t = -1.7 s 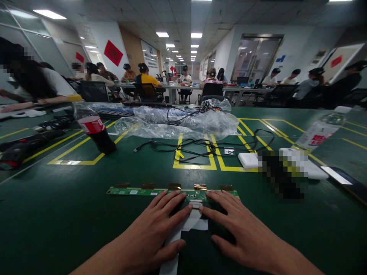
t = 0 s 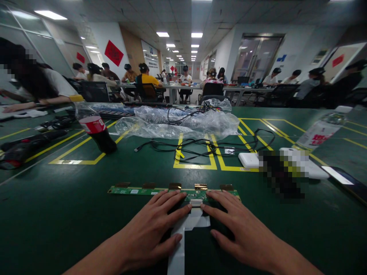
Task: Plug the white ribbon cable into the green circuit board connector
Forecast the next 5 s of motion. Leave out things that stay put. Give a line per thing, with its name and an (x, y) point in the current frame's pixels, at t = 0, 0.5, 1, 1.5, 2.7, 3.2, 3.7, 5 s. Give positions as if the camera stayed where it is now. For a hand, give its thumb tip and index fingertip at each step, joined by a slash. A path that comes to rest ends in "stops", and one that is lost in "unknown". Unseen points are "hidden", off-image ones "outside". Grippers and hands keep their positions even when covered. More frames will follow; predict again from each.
long green circuit board: (173, 191) (173, 191) (174, 191) (173, 191) (115, 158) (107, 159) (100, 161) (145, 175)
white ribbon cable: (179, 230) (178, 231) (177, 230) (178, 231) (116, 182) (113, 185) (112, 183) (163, 214)
left hand: (177, 235)/(193, 207) (178, 236)/(193, 208) (179, 232)/(193, 206) (180, 234)/(194, 207) (125, 170)/(128, 160) (121, 170)/(116, 160) (118, 165)/(115, 161) (164, 191)/(161, 179)
right hand: (216, 234)/(201, 207) (216, 233)/(201, 207) (215, 233)/(201, 206) (214, 231)/(200, 205) (222, 224)/(208, 208) (222, 224)/(207, 208) (222, 224)/(207, 208) (222, 218)/(208, 204)

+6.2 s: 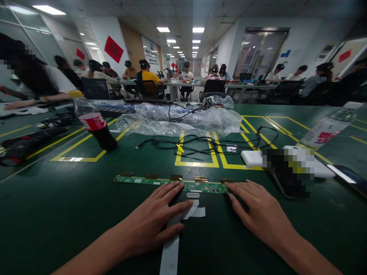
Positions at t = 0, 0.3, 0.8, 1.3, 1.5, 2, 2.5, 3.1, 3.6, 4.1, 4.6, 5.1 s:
long green circuit board: (173, 184) (177, 188) (177, 188) (175, 190) (175, 189) (175, 189) (175, 190) (176, 190) (176, 189) (136, 173) (116, 158) (113, 157)
white ribbon cable: (174, 221) (176, 227) (179, 227) (181, 227) (185, 227) (181, 227) (180, 227) (181, 228) (180, 225) (136, 203) (115, 182) (116, 181)
left hand: (176, 225)/(193, 202) (178, 230)/(196, 208) (183, 229)/(197, 203) (185, 231)/(196, 202) (183, 231)/(196, 203) (181, 231)/(195, 205) (183, 231)/(195, 204) (183, 234)/(195, 204) (183, 222)/(193, 200) (149, 186)/(151, 174) (127, 168)/(131, 159) (125, 168)/(126, 157)
right hand: (232, 197)/(223, 186) (219, 223)/(206, 200) (218, 228)/(203, 203) (217, 227)/(203, 203) (217, 226)/(204, 203) (218, 227)/(204, 203) (217, 229)/(203, 204) (218, 225)/(203, 202) (218, 228)/(204, 203) (224, 224)/(207, 208) (225, 224)/(208, 211) (226, 225)/(208, 211)

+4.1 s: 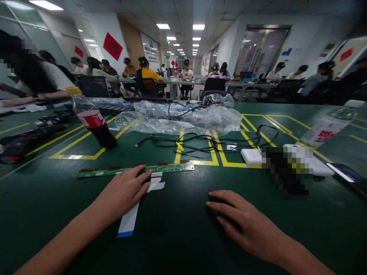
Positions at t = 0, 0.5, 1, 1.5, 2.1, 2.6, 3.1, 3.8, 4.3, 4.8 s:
long green circuit board: (135, 170) (116, 156) (113, 155) (114, 154) (114, 154) (114, 154) (113, 155) (171, 182) (181, 187) (179, 187)
white ribbon cable: (135, 201) (115, 180) (115, 179) (112, 180) (154, 218) (175, 240) (176, 237) (177, 237) (178, 237) (179, 229)
left hand: (149, 183)/(151, 172) (127, 166)/(131, 157) (124, 166)/(126, 154) (121, 166)/(125, 160) (157, 205)/(175, 195) (176, 226)/(196, 216) (131, 165)/(126, 155) (175, 211)/(186, 190) (177, 226)/(195, 208) (179, 227)/(195, 200)
right hand: (223, 221)/(207, 205) (225, 221)/(208, 208) (225, 222)/(208, 209) (225, 220)/(208, 208) (224, 220)/(208, 208) (222, 237)/(199, 216) (224, 239)/(204, 224) (222, 224)/(204, 205) (220, 222)/(206, 199) (219, 229)/(202, 208)

